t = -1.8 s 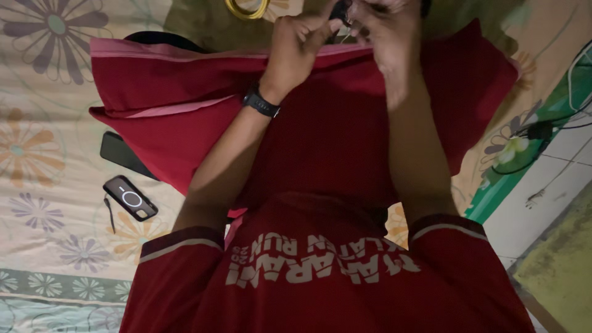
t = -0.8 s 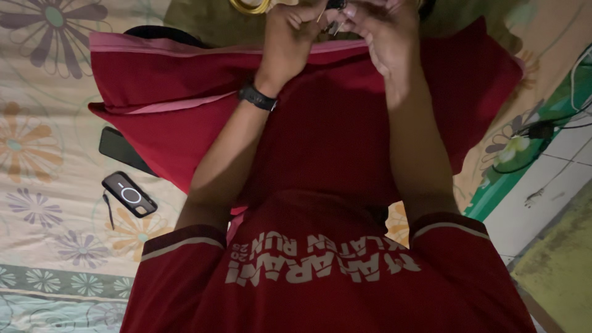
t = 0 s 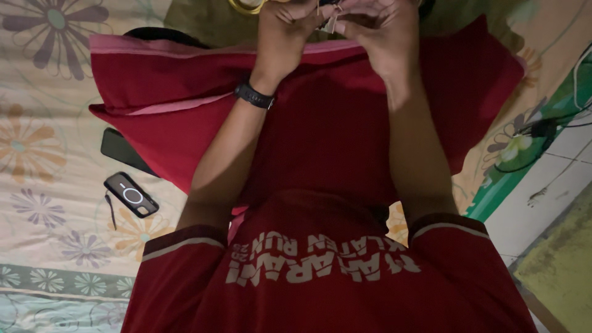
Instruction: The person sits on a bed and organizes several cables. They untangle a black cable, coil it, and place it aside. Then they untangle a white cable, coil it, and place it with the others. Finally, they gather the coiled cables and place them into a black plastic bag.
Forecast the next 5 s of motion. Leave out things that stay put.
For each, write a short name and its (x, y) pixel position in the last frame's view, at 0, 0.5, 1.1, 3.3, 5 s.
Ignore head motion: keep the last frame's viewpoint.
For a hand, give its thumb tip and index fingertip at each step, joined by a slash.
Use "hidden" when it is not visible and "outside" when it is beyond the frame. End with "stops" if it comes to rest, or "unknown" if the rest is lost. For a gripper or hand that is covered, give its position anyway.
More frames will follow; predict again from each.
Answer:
coiled black cable: (327, 3) (337, 9) (336, 8) (322, 28) (318, 33)
yellow twist tie: (331, 19) (320, 12) (314, 10) (326, 10) (333, 16)
left hand: (330, 6)/(317, 28) (320, 4)/(307, 30) (305, 4)/(312, 7) (313, 8)/(326, 6) (318, 15)/(322, 10)

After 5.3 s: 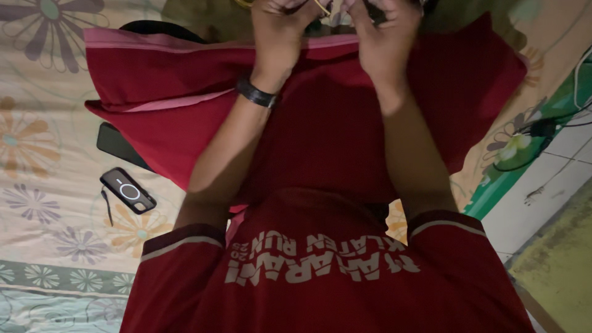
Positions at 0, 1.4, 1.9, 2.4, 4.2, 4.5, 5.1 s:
coiled black cable: (335, 5) (326, 20) (327, 24) (324, 26) (328, 29) (339, 15) (345, 16)
yellow twist tie: (324, 8) hidden (353, 13) hidden hidden hidden hidden
left hand: outside/(313, 12) (318, 4)/(325, 1) (327, 5)/(330, 3) (323, 8)/(326, 10) (324, 9)/(327, 9) (335, 7)/(339, 11) (348, 34)/(353, 11)
right hand: outside outside/(348, 2) (362, 4)/(351, 10) (347, 19)/(350, 13) (354, 11)/(349, 4) unknown

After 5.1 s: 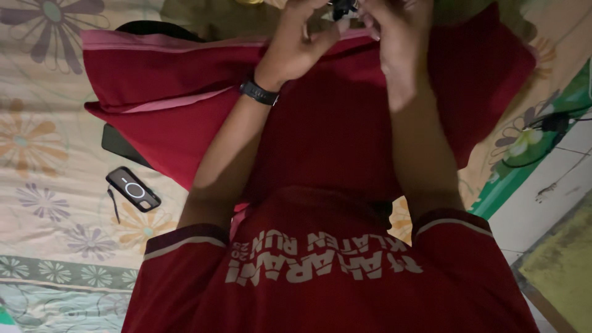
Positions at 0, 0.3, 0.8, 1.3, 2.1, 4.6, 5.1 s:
left hand: (346, 27)/(349, 3) (330, 0)/(335, 8) (332, 9)/(336, 4) (326, 2)/(320, 18) (320, 5)/(327, 10) (334, 3)/(337, 1) (341, 1)/(329, 17)
right hand: outside/(366, 1) outside/(346, 1) outside/(357, 8) outside/(351, 1) (361, 1)/(360, 10) unknown

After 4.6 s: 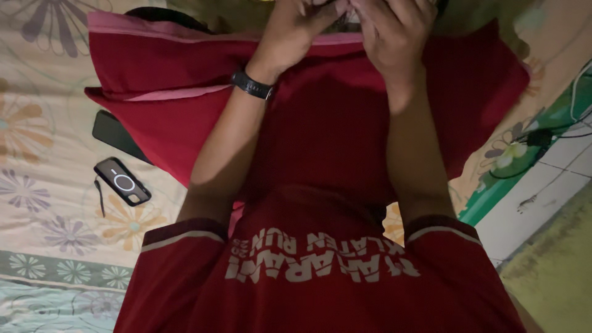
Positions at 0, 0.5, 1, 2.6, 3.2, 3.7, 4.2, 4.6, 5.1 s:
coiled black cable: (340, 9) (342, 22) (358, 3) (339, 14) (338, 10) (337, 14) (335, 19) (358, 5) hidden
left hand: (338, 7)/(341, 5) (346, 5)/(333, 20) (327, 11)/outside (329, 2)/(328, 13) (324, 5)/outside (330, 0)/(321, 18) (328, 2)/(321, 19) (334, 12)/(351, 2) outside

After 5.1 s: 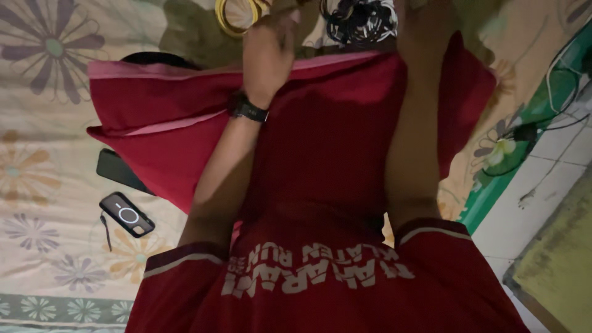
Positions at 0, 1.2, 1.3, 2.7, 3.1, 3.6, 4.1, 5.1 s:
left hand: (292, 19)/(299, 14) outside outside (333, 39)/(327, 31) outside outside outside outside
right hand: outside (371, 4)/outside (366, 4)/outside (342, 13)/outside outside outside outside outside

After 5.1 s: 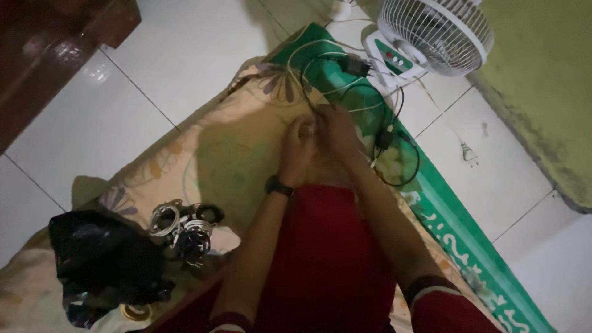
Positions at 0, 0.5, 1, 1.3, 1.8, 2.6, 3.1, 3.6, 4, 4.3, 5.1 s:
black charger with cable: (319, 93) (313, 113) (297, 156) (265, 202) (162, 283) outside outside outside outside outside outside
left hand: (310, 130)/(310, 118) (307, 124)/(308, 128) (270, 181)/(277, 168) (218, 234)/(224, 225) outside/(63, 326) outside outside outside outside outside outside
right hand: (320, 117)/(317, 105) (333, 147)/(329, 140) (297, 162)/(294, 138) (288, 172)/(289, 171) (197, 299)/(195, 287) outside (211, 319)/(211, 309) outside/(199, 292) outside outside outside

